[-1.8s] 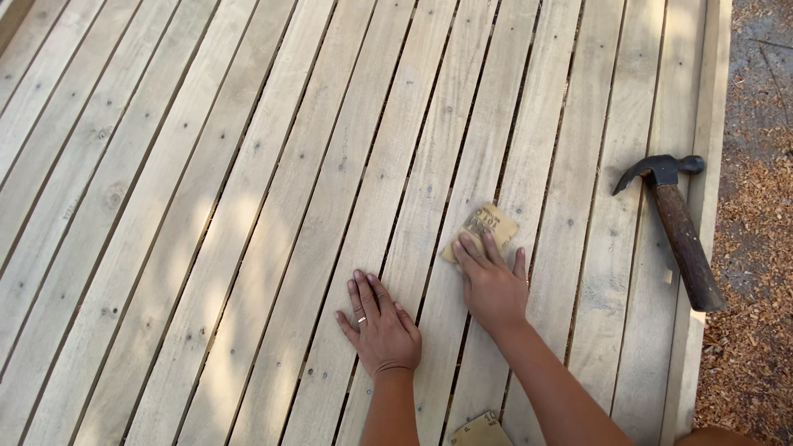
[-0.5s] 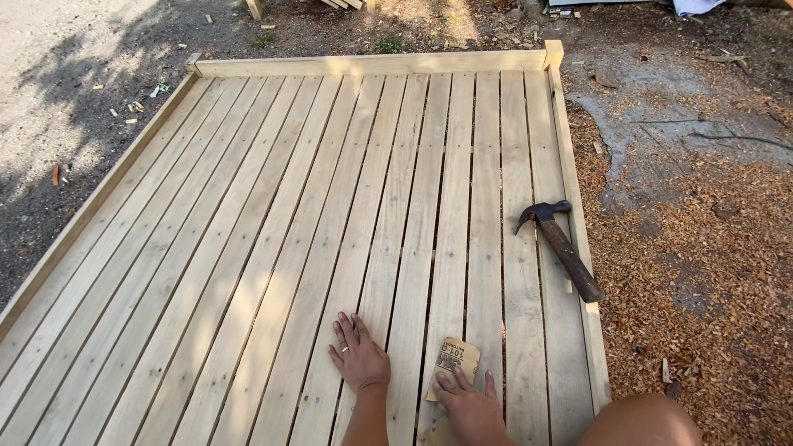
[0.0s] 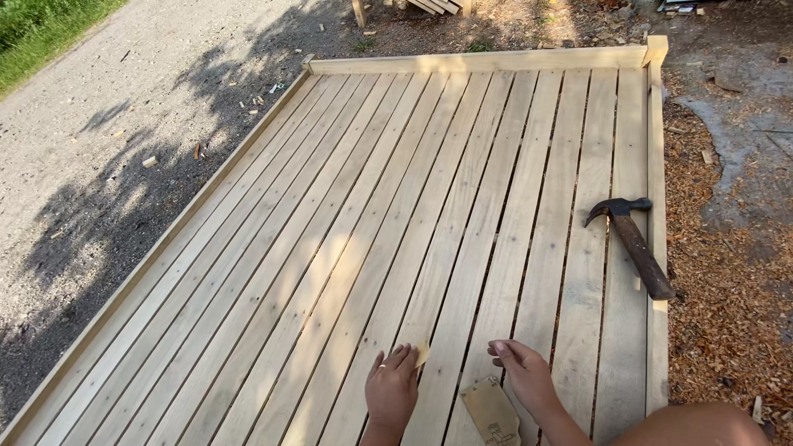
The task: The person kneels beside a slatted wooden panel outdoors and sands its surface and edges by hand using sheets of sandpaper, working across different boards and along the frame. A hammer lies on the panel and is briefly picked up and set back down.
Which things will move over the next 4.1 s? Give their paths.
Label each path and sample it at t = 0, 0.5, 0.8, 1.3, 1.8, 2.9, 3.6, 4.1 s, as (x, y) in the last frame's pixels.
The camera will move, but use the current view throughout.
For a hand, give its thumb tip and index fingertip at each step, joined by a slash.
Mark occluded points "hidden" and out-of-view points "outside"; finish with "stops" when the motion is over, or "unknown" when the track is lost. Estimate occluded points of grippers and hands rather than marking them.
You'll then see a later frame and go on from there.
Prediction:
tan sandpaper sheet with dark grit side: (415, 357) (420, 352) (439, 298) (441, 373) (455, 352) (470, 314) (446, 343) (454, 348)
left hand: (413, 366)/(415, 346) (437, 356)/(428, 327) (457, 298)/(448, 276) (459, 384)/(452, 353) (469, 368)/(465, 336) (488, 339)/(477, 307) (463, 351)/(454, 336) (464, 303)/(465, 299)
right hand: (495, 342)/(487, 342) (510, 354)/(508, 350) (522, 364)/(520, 360) (515, 360)/(512, 356) (515, 364)/(513, 359) (572, 347)/(567, 338) (545, 341)/(540, 335) (497, 348)/(503, 316)

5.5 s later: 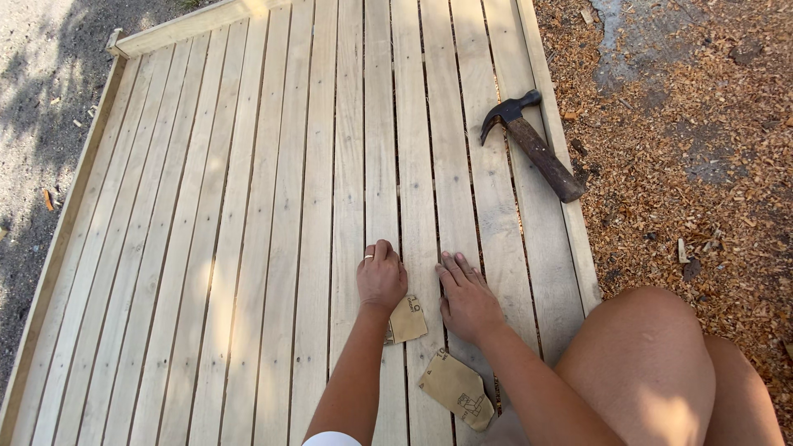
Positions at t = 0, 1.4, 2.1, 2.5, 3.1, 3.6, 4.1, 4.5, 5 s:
tan sandpaper sheet with dark grit side: (404, 321) (404, 321) (373, 275) (396, 294) (389, 253) (393, 226) (449, 313) (440, 217) (455, 256)
left hand: (397, 265)/(392, 260) (377, 280)/(378, 260) (372, 283)/(367, 259) (400, 299)/(399, 278) (409, 258)/(399, 238) (412, 224)/(401, 206) (469, 322)/(462, 292) (461, 214)/(454, 192) (476, 262)/(470, 235)
right hand: (445, 300)/(441, 265) (445, 298)/(440, 264) (447, 303)/(438, 267) (446, 306)/(439, 268) (449, 304)/(442, 270) (502, 268)/(501, 243) (501, 263)/(499, 249) (512, 264)/(506, 252) (513, 258)/(508, 246)

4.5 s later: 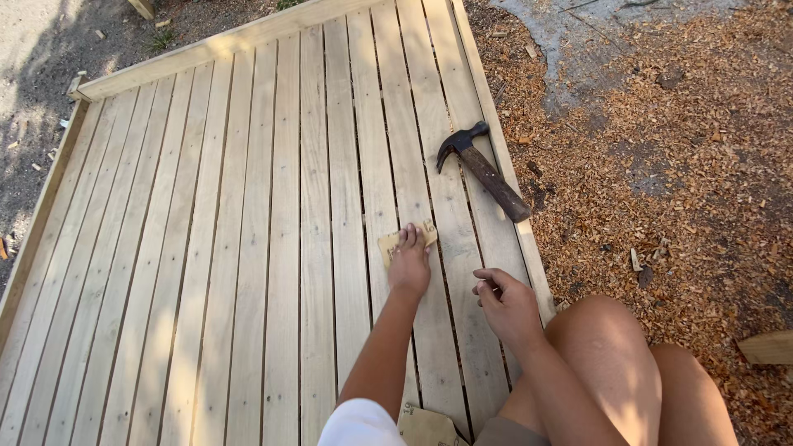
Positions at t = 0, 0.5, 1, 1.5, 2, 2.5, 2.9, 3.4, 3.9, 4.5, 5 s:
claw hammer with wooden handle: (482, 168) (482, 168) (482, 168) (482, 168) (482, 168) (482, 168) (482, 168) (479, 165) (496, 179) (508, 184) (518, 170)
tan sandpaper sheet with dark grit side: (408, 243) (425, 281) (444, 374) (440, 237) (370, 363) (366, 363) (411, 280) (411, 331) (440, 342) (473, 338) (480, 325)
tan sandpaper piece with tapered end: (428, 429) (428, 429) (428, 429) (428, 429) (428, 429) (428, 383) (449, 290) (449, 290) (449, 290) hidden hidden
left hand: (428, 239)/(421, 218) (446, 285)/(439, 259) (464, 389)/(460, 351) (462, 237)/(455, 214) (386, 373)/(376, 349) (384, 368)/(369, 346) (432, 283)/(412, 260) (438, 344)/(421, 311) (464, 354)/(446, 318) (498, 332)/(462, 317) (500, 306)/(461, 307)
right hand: (479, 284)/(474, 273) (480, 279)/(474, 267) (480, 267)/(474, 257) (497, 272)/(489, 264) (439, 385)/(445, 366) (436, 352)/(448, 338) (478, 262)/(490, 250) (474, 211)/(480, 176) (504, 220)/(509, 183) (520, 219)/(528, 184) (539, 202)/(529, 185)

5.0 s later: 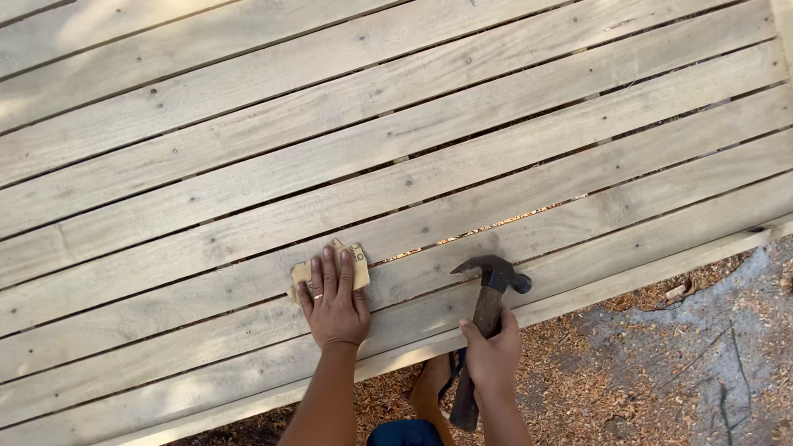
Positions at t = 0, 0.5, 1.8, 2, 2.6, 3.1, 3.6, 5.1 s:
claw hammer with wooden handle: (484, 322) (478, 313) (493, 305) (483, 280) (474, 259) (460, 222) (380, 259) (309, 313)
tan sandpaper sheet with dark grit side: (331, 271) (336, 272) (344, 270) (344, 271) (352, 275) (360, 267) (292, 330) (182, 357)
tan sandpaper piece with tapered end: hidden hidden hidden hidden hidden hidden (356, 271) (332, 292)
left hand: (355, 286)/(345, 249) (362, 285)/(352, 248) (371, 287)/(358, 246) (369, 289)/(359, 248) (377, 289)/(365, 250) (384, 282)/(373, 241) (304, 350)/(283, 323) (120, 354)/(117, 315)
right hand: (465, 320)/(488, 304) (467, 321)/(476, 316) (482, 313)/(486, 322) (467, 288)/(468, 287) (464, 260)/(466, 279) (447, 215)/(455, 234) (376, 281)/(394, 234) (177, 357)/(169, 334)

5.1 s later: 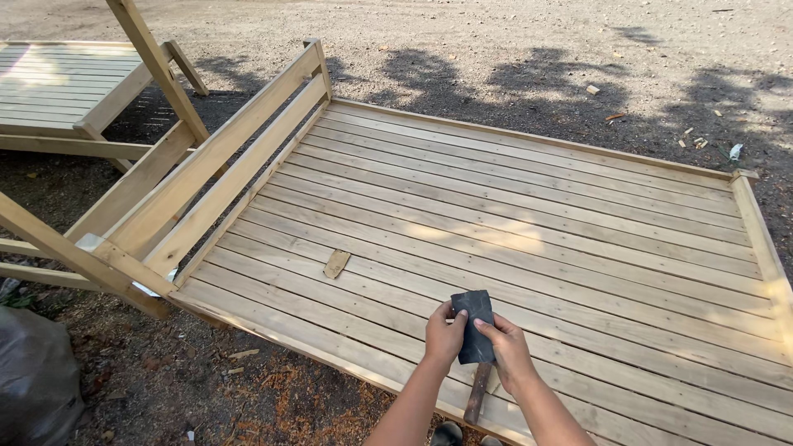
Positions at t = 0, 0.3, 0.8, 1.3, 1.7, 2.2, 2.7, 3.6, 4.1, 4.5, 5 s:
tan sandpaper sheet with dark grit side: (472, 326) (475, 328) (553, 368) (589, 389) (616, 411) outside (697, 425) (641, 415) (647, 440) (577, 359) (578, 373)
left hand: (464, 309)/(461, 300) (465, 301)/(470, 309) (542, 331)/(537, 338) (577, 349)/(577, 364) (583, 367)/(585, 372) (551, 392)/(545, 390) outside outside outside (485, 411)/(442, 402) (457, 413)/(440, 391)
right hand: (478, 322)/(471, 317) (479, 327)/(473, 325) (566, 358)/(559, 356) (596, 389)/(588, 387) (616, 410)/(615, 404) outside (698, 427)/(680, 413) (647, 431)/(628, 405) outside/(632, 431) (573, 379)/(571, 351) (574, 388)/(570, 358)

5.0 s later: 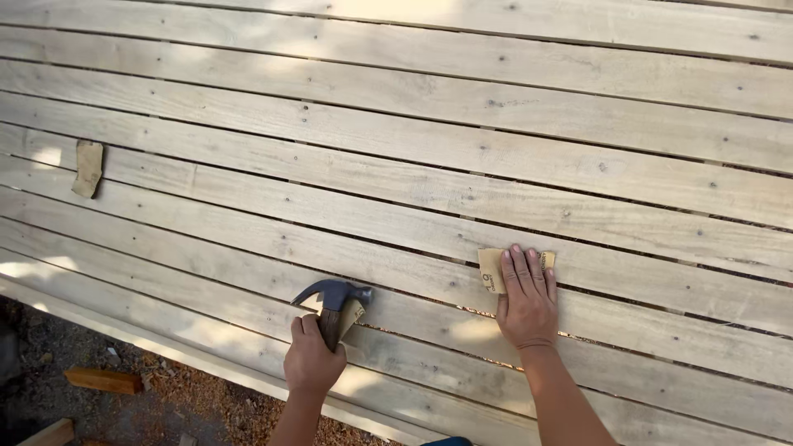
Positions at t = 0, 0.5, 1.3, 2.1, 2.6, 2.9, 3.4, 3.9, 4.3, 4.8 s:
claw hammer with wooden handle: (330, 320) (418, 74) (451, 81) (451, 81) (451, 81) (451, 81) (451, 81) hidden hidden hidden
tan sandpaper sheet with dark grit side: (515, 270) (499, 277) (466, 273) (455, 277) (509, 288) (551, 351) (511, 325) (620, 367) (501, 336) (494, 337)
tan sandpaper piece with tapered end: (348, 315) (431, 85) (449, 86) (449, 86) (449, 86) (449, 86) (449, 86) hidden hidden hidden
left hand: (337, 343)/(315, 318) (399, 125)/(382, 92) (459, 185)/(466, 146) (464, 159)/(472, 120) (494, 149)/(501, 107) (513, 152)/(520, 110) (572, 220)/(612, 196) (560, 248)/(605, 232) stops
right hand: (507, 290)/(505, 250) (492, 296)/(495, 258) (467, 290)/(471, 257) (462, 281)/(469, 256) (493, 310)/(522, 292) (523, 358)/(558, 357) (490, 333)/(520, 331) (597, 361)/(635, 368) (476, 339)/(514, 343) (472, 345)/(509, 342)

